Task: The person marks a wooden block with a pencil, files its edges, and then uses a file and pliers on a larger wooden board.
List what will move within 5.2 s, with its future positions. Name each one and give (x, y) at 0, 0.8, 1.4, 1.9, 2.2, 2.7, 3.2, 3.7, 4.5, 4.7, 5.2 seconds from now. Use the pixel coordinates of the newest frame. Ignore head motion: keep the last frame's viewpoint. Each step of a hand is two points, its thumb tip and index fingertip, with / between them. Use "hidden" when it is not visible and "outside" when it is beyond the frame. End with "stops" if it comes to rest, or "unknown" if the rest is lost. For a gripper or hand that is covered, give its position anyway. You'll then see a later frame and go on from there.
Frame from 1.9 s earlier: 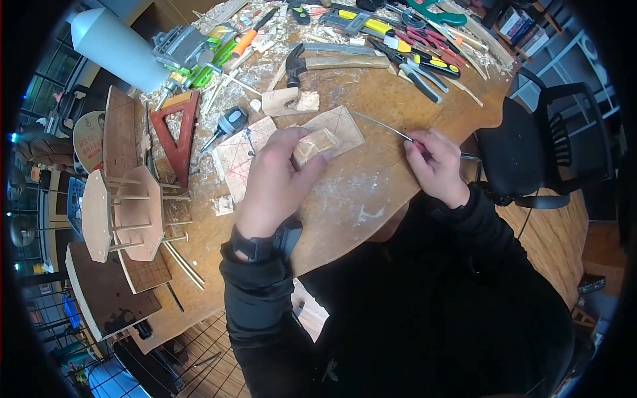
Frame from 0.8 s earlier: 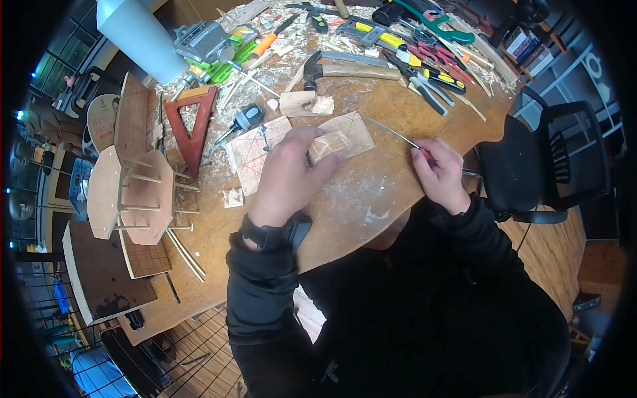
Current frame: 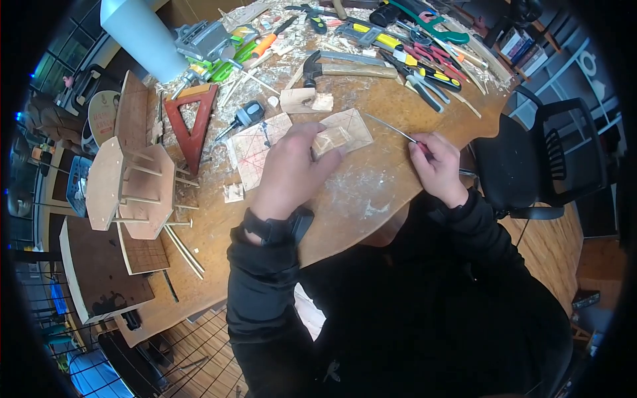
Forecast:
left hand: (341, 153)/(322, 132) (339, 152)/(321, 128) (342, 155)/(324, 133) (342, 154)/(324, 132) (342, 154)/(323, 131) (341, 155)/(323, 131) (343, 155)/(324, 133) (340, 155)/(324, 135) (332, 154)/(316, 129) (347, 155)/(335, 131) (341, 150)/(325, 128)

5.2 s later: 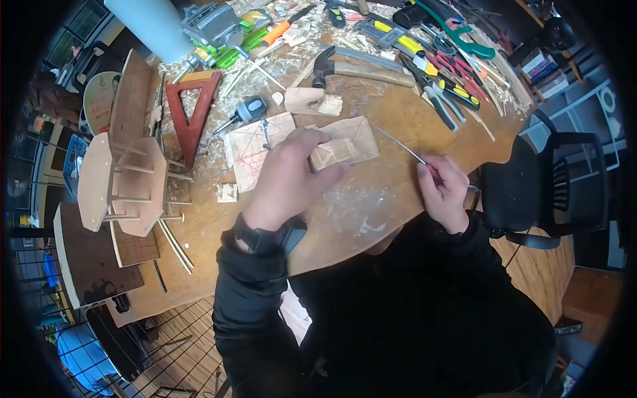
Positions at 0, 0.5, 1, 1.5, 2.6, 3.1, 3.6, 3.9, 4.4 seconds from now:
thin metal file with red handle: (411, 152) (405, 158) (404, 158) (401, 156) stops
left hand: (340, 168)/(326, 141) (338, 173)/(324, 146) (336, 174)/(325, 145) (340, 173)/(324, 145) (338, 173)/(323, 146) (333, 175)/(322, 145) stops
right hand: (420, 164)/(423, 159) (415, 168)/(417, 164) (415, 169)/(417, 165) (414, 171)/(416, 164) (411, 172)/(412, 164) (410, 174)/(411, 165) unknown

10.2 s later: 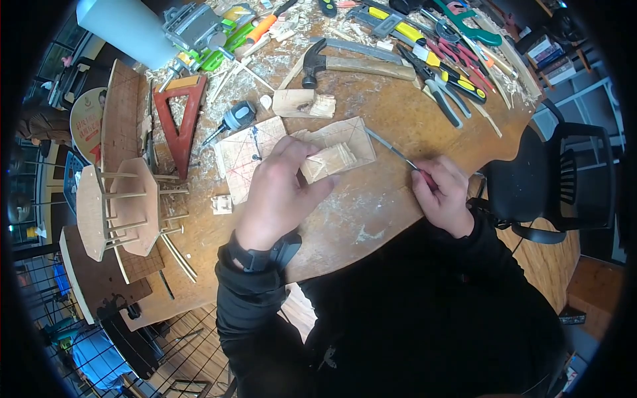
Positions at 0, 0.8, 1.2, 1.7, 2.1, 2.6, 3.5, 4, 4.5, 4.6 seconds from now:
thin metal file with red handle: (402, 157) (402, 159) (402, 171) (403, 165) stops

